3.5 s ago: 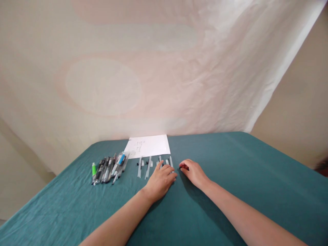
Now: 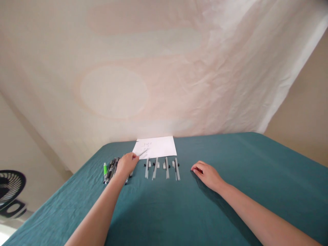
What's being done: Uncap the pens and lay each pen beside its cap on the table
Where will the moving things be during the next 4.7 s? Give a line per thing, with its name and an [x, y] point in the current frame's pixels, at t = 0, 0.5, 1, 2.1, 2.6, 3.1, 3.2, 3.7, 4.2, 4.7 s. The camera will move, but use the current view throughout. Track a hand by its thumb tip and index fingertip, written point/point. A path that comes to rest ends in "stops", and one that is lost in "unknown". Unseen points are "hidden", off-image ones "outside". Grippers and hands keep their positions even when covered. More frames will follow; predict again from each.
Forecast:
translucent gray pen barrel: [141, 153] [186, 179] [193, 174] [191, 182] [209, 176] [200, 167] [199, 167] [196, 191] [178, 174] [175, 168]
clear pen cap: [147, 150] [162, 157] [185, 168] [183, 182] [190, 168] [184, 161] stops
small black pen end plug: hidden hidden hidden hidden [225, 179] [210, 168] [210, 169] [206, 205] [195, 190] [186, 178]
left hand: [139, 157]/[138, 160] [182, 178]/[184, 181] [186, 180]/[185, 179] unknown
right hand: [196, 170]/[193, 172] [192, 172]/[190, 174] [190, 173]/[189, 178] [187, 185]/[186, 183] [195, 173]/[198, 177] [185, 164]/[187, 166] [184, 164]/[187, 166] [185, 176]/[184, 185] [187, 182]/[187, 190] [188, 178]/[187, 185]

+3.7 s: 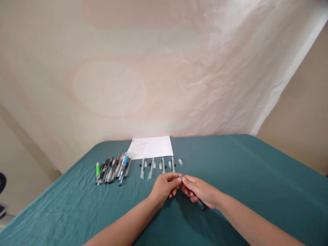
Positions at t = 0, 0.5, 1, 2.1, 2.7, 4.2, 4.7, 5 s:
translucent gray pen barrel: [193, 193] [174, 176] [172, 169] stops
small black pen end plug: [202, 207] [191, 192] [182, 179] stops
left hand: [182, 178]/[183, 177] [165, 162]/[166, 164] [172, 169]/[174, 169] stops
right hand: [182, 177]/[181, 186] [184, 184]/[183, 192] [184, 180]/[183, 186] [181, 181]/[181, 185] [183, 178]/[182, 184] stops

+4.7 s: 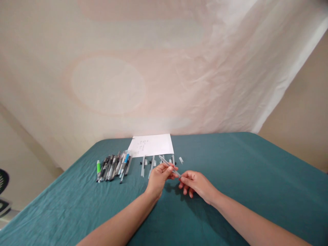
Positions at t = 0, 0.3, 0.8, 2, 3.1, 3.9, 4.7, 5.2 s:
translucent gray pen barrel: [171, 167] [172, 168] [171, 168] [165, 163] [177, 182] stops
thin dark ink refill: hidden hidden hidden [178, 173] [183, 169] [179, 165] [180, 169] hidden
left hand: [172, 168]/[174, 167] [173, 168]/[173, 167] [173, 168]/[174, 167] [166, 162]/[167, 162] [179, 177]/[181, 175] [178, 176]/[179, 175] stops
right hand: [181, 178]/[181, 182] [182, 176]/[181, 182] [182, 176]/[181, 182] [185, 178]/[185, 184] [188, 178]/[194, 183] [183, 166]/[185, 168] [180, 163]/[179, 161] [179, 163]/[181, 162]

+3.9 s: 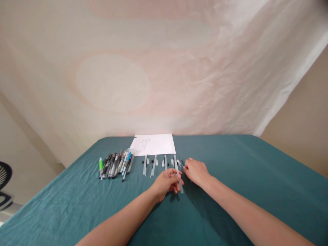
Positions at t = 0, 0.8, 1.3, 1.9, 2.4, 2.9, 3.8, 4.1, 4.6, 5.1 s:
translucent gray pen barrel: [179, 180] [178, 180] [179, 180] [179, 180] [179, 179] [179, 180] [179, 180] [179, 179] [173, 165] [186, 162]
left hand: [181, 176]/[181, 174] [179, 175]/[180, 174] [180, 175]/[180, 174] [180, 175]/[180, 174] [180, 176]/[180, 174] [180, 175]/[180, 175] [181, 176]/[181, 175] [181, 176]/[181, 175] [177, 167]/[177, 167] [185, 187]/[186, 186]
right hand: [185, 166]/[187, 168] [182, 163]/[181, 160] [181, 162]/[183, 162] [187, 160]/[189, 162] [183, 162]/[185, 164] [182, 166]/[178, 160] [190, 161]/[186, 162] [190, 162]/[189, 162] [181, 174]/[186, 179] [189, 168]/[193, 171]

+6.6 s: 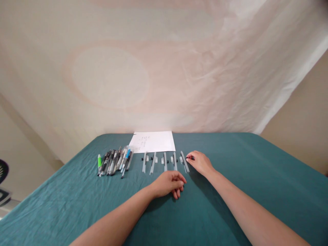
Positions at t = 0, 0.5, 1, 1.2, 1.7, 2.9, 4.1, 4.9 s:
translucent gray pen: hidden hidden hidden hidden [120, 160] [173, 169] hidden [192, 184]
left hand: [185, 185]/[186, 184] [185, 185]/[186, 184] [185, 185]/[186, 185] [184, 187]/[185, 186] [122, 156]/[122, 156] [169, 180]/[167, 184] [183, 205]/[180, 210] [179, 194]/[180, 185]
right hand: [189, 159]/[188, 158] [189, 159]/[189, 159] [190, 160]/[187, 159] [194, 158]/[191, 158] [195, 158]/[192, 158] [181, 158]/[175, 160] [188, 205]/[187, 210] [193, 188]/[187, 186]

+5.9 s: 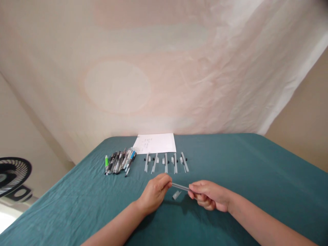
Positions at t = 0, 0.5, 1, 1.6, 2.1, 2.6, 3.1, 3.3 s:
translucent gray pen: [181, 187] [178, 178] [175, 179] [173, 181] stops
left hand: [170, 182]/[171, 188] [165, 174]/[164, 179] [173, 179]/[175, 176] [176, 183]/[177, 182] [174, 179]/[175, 179] stops
right hand: [191, 186]/[194, 197] [193, 178]/[196, 189] [190, 188]/[192, 196] [187, 190]/[188, 201] [187, 186]/[184, 195] [186, 189]/[186, 192] stops

